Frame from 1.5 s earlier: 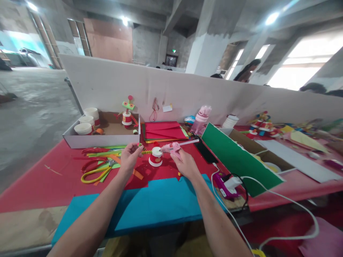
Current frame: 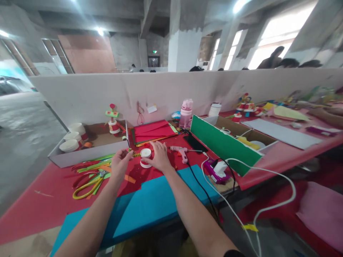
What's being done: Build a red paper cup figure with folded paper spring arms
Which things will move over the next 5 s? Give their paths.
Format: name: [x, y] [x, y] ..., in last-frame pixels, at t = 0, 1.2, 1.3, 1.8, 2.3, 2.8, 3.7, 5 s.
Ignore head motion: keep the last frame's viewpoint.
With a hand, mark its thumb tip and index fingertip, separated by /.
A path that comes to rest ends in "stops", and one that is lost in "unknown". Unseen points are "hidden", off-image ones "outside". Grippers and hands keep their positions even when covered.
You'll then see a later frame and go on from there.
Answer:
short folded paper spring: [130, 151] [145, 149] [145, 149] [146, 149] [146, 150] [146, 150] [146, 151] hidden
left hand: [133, 151]/[131, 150] [147, 150]/[145, 149] [147, 150]/[145, 149] [147, 151]/[145, 150] [147, 151]/[145, 150] [147, 151]/[145, 149] [144, 152]/[149, 149] [145, 153]/[150, 152]
right hand: [143, 156]/[150, 141] [144, 156]/[149, 150] stops

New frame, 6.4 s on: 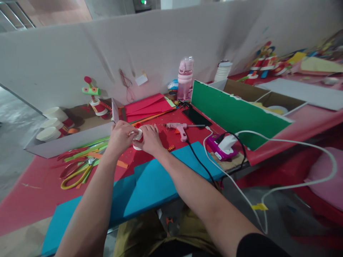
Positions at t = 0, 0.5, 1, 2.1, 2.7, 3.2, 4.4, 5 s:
left hand: [135, 132]/[140, 132] [134, 133]/[138, 132] [125, 128]/[127, 125] [95, 129]/[106, 139] [101, 129]/[105, 130] [87, 129]/[92, 129] [105, 136]/[109, 143] [103, 135]/[108, 143]
right hand: [133, 140]/[139, 133] [133, 139]/[138, 133] [130, 141]/[136, 130] [149, 126]/[151, 134] [147, 127]/[150, 135] [146, 127]/[150, 136] [146, 130]/[150, 138] [145, 131]/[148, 139]

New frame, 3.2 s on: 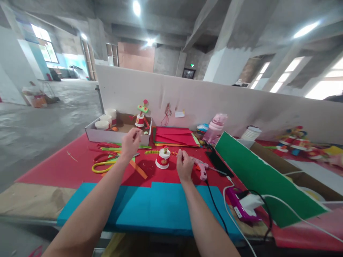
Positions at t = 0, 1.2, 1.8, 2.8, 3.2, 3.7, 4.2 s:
wide orange paper strip: [134, 166] [134, 166] [134, 166] [134, 166] [134, 166] [134, 166] [133, 150]
left hand: [140, 133]/[142, 134] [145, 143]/[143, 150] [144, 142]/[143, 149] [121, 164]/[121, 167] [121, 156]/[121, 159] [125, 159]/[124, 162] [122, 151]/[121, 153]
right hand: [180, 151]/[179, 159] [179, 154]/[177, 162] [178, 154]/[176, 162] [174, 154]/[173, 162] stops

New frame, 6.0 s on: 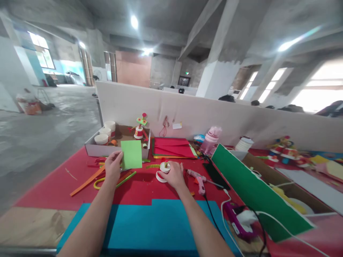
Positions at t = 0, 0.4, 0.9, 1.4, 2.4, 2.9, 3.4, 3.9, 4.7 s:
red paper cup figure with spring arms: [163, 172] [165, 165] [163, 161] [165, 158] stops
short folded paper spring: [166, 165] [167, 158] [165, 154] stops
light green paper sheet: [131, 154] [131, 154] [135, 157] [153, 176] [156, 178] [154, 178] [162, 178] [155, 164] [153, 172]
left hand: [124, 151]/[123, 151] [123, 152]/[122, 152] [128, 153]/[127, 154] [150, 167]/[148, 169] [148, 165]/[148, 170] [153, 173]/[155, 171] [151, 173]/[153, 161] [149, 164]/[147, 177] [151, 171]/[152, 170]
right hand: [161, 170]/[167, 164] [161, 164]/[168, 159] [161, 159]/[168, 153] unknown

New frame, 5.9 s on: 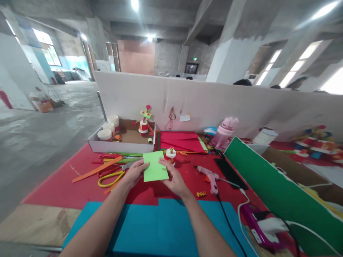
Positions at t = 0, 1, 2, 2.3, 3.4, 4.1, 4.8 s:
pink hot glue gun: [210, 176] [210, 176] [210, 176] [210, 176] [213, 171] [175, 179] [168, 183]
light green paper sheet: [155, 166] [160, 167] [159, 164] [158, 161] [161, 169] [159, 169] [164, 168]
left hand: [152, 164]/[155, 163] [154, 162]/[159, 162] [159, 168]/[158, 172] [156, 167]/[156, 166] [160, 172]/[162, 170] [158, 170]/[162, 170] [160, 171]/[165, 173]
right hand: [160, 176]/[160, 163] [163, 168]/[161, 173] [167, 164]/[162, 167] [193, 178]/[189, 174] [214, 180]/[217, 178] [175, 187]/[174, 188] [167, 190]/[168, 179]

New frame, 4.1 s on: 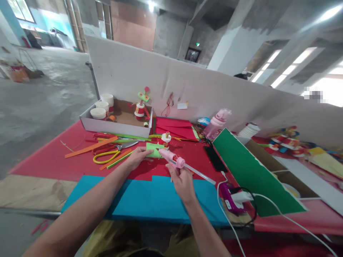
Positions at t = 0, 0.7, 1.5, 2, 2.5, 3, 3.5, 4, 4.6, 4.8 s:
pink hot glue gun: [171, 158] [164, 161] [163, 161] [163, 161] [165, 161] [167, 161] [169, 162] [171, 162] [173, 162] [174, 162]
right hand: [170, 164]/[168, 166] [162, 167]/[163, 159] [161, 167]/[163, 160] [161, 167]/[163, 159] [163, 167]/[165, 159] [165, 167]/[166, 160] [168, 167]/[169, 160] [170, 168]/[171, 161] [172, 168]/[173, 162] [172, 167]/[173, 162]

